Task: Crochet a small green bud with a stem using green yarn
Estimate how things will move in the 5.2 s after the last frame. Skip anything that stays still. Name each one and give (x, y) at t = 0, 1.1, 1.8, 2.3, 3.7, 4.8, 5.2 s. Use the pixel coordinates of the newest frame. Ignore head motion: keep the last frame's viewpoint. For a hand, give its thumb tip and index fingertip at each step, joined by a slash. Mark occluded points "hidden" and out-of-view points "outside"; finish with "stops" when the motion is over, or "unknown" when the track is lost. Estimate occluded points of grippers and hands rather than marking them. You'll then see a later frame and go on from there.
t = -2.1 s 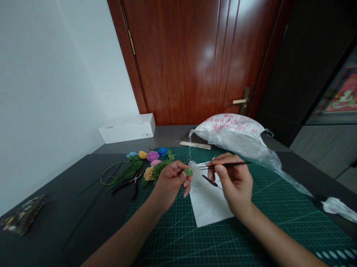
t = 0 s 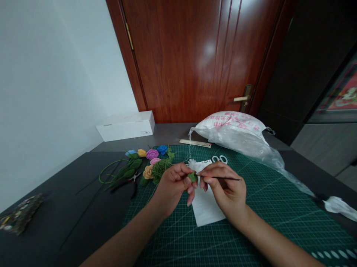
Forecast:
small green crocheted bud: (192, 177) (188, 167) (189, 167) (186, 165) (187, 168) stops
black tweezers: (219, 177) (209, 165) (211, 160) (211, 162) (222, 154) (229, 153) (221, 159)
tuft of white fiber stuffing: hidden (204, 172) (202, 168) (202, 169) (199, 166) (207, 159) (196, 165)
left hand: (197, 179)/(193, 177) (192, 170)/(192, 168) (193, 169)/(192, 166) (188, 167)/(191, 167) (191, 170)/(191, 166) (193, 171)/(194, 169) (191, 172)/(192, 169)
right hand: (206, 175)/(201, 178) (205, 174)/(205, 169) (200, 165)/(204, 167) (202, 168)/(207, 173) (216, 153)/(212, 153) (225, 149)/(228, 157) (212, 157)/(219, 160)

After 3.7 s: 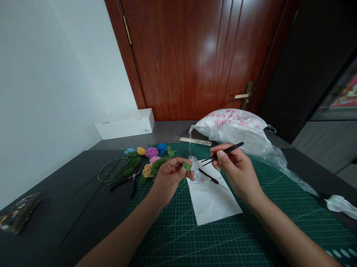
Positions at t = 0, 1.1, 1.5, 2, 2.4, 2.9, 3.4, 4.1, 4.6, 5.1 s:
small green crocheted bud: (187, 167) (188, 168) (189, 168) (188, 171) stops
black tweezers: (223, 153) (231, 151) (223, 158) (218, 165) (214, 175) (215, 169) (216, 168) (214, 170) (225, 167) (217, 166)
tuft of white fiber stuffing: (199, 165) (207, 158) (196, 164) (193, 169) hidden hidden hidden hidden hidden hidden
left hand: (191, 169)/(191, 165) (193, 170)/(194, 168) (191, 171)/(193, 168) (195, 174)/(195, 169) (195, 177)/(193, 172) (197, 175)/(192, 173) (194, 173)/(192, 169) (197, 178)/(193, 175) (193, 174)/(191, 170) (194, 176)/(192, 171)
right hand: (217, 151)/(213, 151) (226, 148)/(230, 155) (213, 156)/(220, 159) (208, 164)/(211, 168) (200, 173)/(204, 182) (201, 172)/(204, 176) (207, 170)/(210, 171) (202, 171)/(205, 177) (211, 169)/(212, 171) (208, 166)/(209, 169)

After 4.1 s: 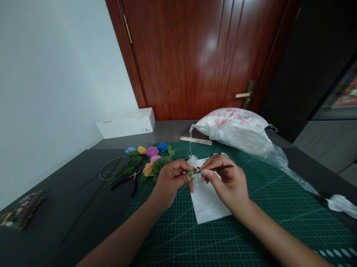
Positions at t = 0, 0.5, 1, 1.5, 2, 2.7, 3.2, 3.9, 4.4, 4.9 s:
black tweezers: (214, 169) (225, 166) (218, 165) (218, 169) (214, 177) (218, 175) (216, 167) (215, 172) (224, 165) (221, 168)
left hand: (197, 177)/(193, 174) (194, 172)/(192, 169) (194, 174)/(192, 170) (196, 174)/(193, 171) (196, 178)/(192, 175) (193, 172)/(191, 167) (195, 176)/(192, 171) (191, 171)/(196, 174) (191, 172)/(193, 167) (192, 174)/(192, 170)
right hand: (202, 169)/(205, 176) (212, 168)/(212, 170) (208, 165)/(210, 168) (208, 168)/(208, 175) (199, 176)/(199, 182) (205, 175)/(206, 178) (206, 168)/(206, 173) (201, 174)/(202, 177) (214, 166)/(216, 167) (209, 168)/(210, 172)

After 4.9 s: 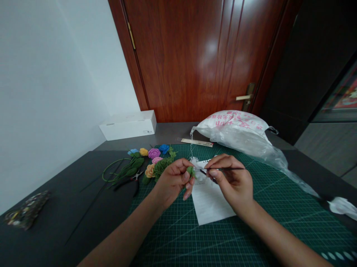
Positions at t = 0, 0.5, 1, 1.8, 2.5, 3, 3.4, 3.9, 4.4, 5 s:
black tweezers: (221, 169) (222, 168) (217, 185) (225, 163) (219, 171) (219, 160) (218, 168) (219, 173) (222, 167) (219, 170)
left hand: (193, 175)/(193, 171) (193, 175)/(193, 171) (193, 176)/(194, 174) (191, 172)/(191, 169) (194, 170)/(195, 173) (194, 168)/(193, 173) (193, 167)/(196, 175) (194, 171)/(197, 174) (195, 173)/(194, 171) (196, 176)/(193, 172)
right hand: (210, 169)/(210, 173) (211, 168)/(210, 173) (203, 182)/(202, 187) (216, 165)/(218, 167) (209, 171)/(209, 175) (214, 159)/(216, 163) (208, 167)/(209, 171) (208, 173)/(207, 176) (215, 166)/(216, 171) (208, 169)/(209, 175)

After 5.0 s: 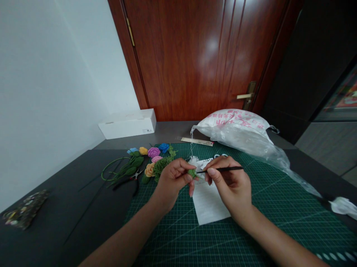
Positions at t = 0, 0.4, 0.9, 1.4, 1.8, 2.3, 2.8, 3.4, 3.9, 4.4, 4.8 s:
black tweezers: (220, 170) (221, 167) (222, 167) (217, 175) (224, 163) (219, 167) (217, 165) (222, 166) (218, 169) (217, 161) (221, 161)
left hand: (197, 176)/(194, 172) (194, 171)/(191, 169) (195, 173)/(191, 169) (197, 176)/(192, 173) (195, 170)/(189, 168) (196, 174)/(191, 170) (196, 173)/(192, 171) (195, 170)/(194, 171) (197, 171)/(196, 174) (199, 172)/(198, 168) (193, 168)/(193, 168)
right hand: (209, 169)/(210, 175) (213, 166)/(213, 170) (213, 167)/(213, 171) (204, 174)/(203, 182) (216, 163)/(217, 166) (210, 166)/(211, 170) (208, 166)/(206, 171) (214, 168)/(213, 171) (207, 170)/(208, 177) (208, 160)/(208, 166) (215, 159)/(215, 163)

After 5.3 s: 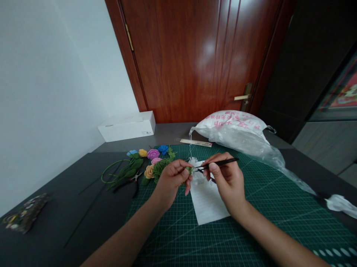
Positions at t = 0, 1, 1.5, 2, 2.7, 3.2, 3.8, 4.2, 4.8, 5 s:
black tweezers: (216, 164) (218, 164) (214, 165) (216, 161) (213, 166) (212, 161) (214, 162) (215, 157) (216, 163) (215, 165)

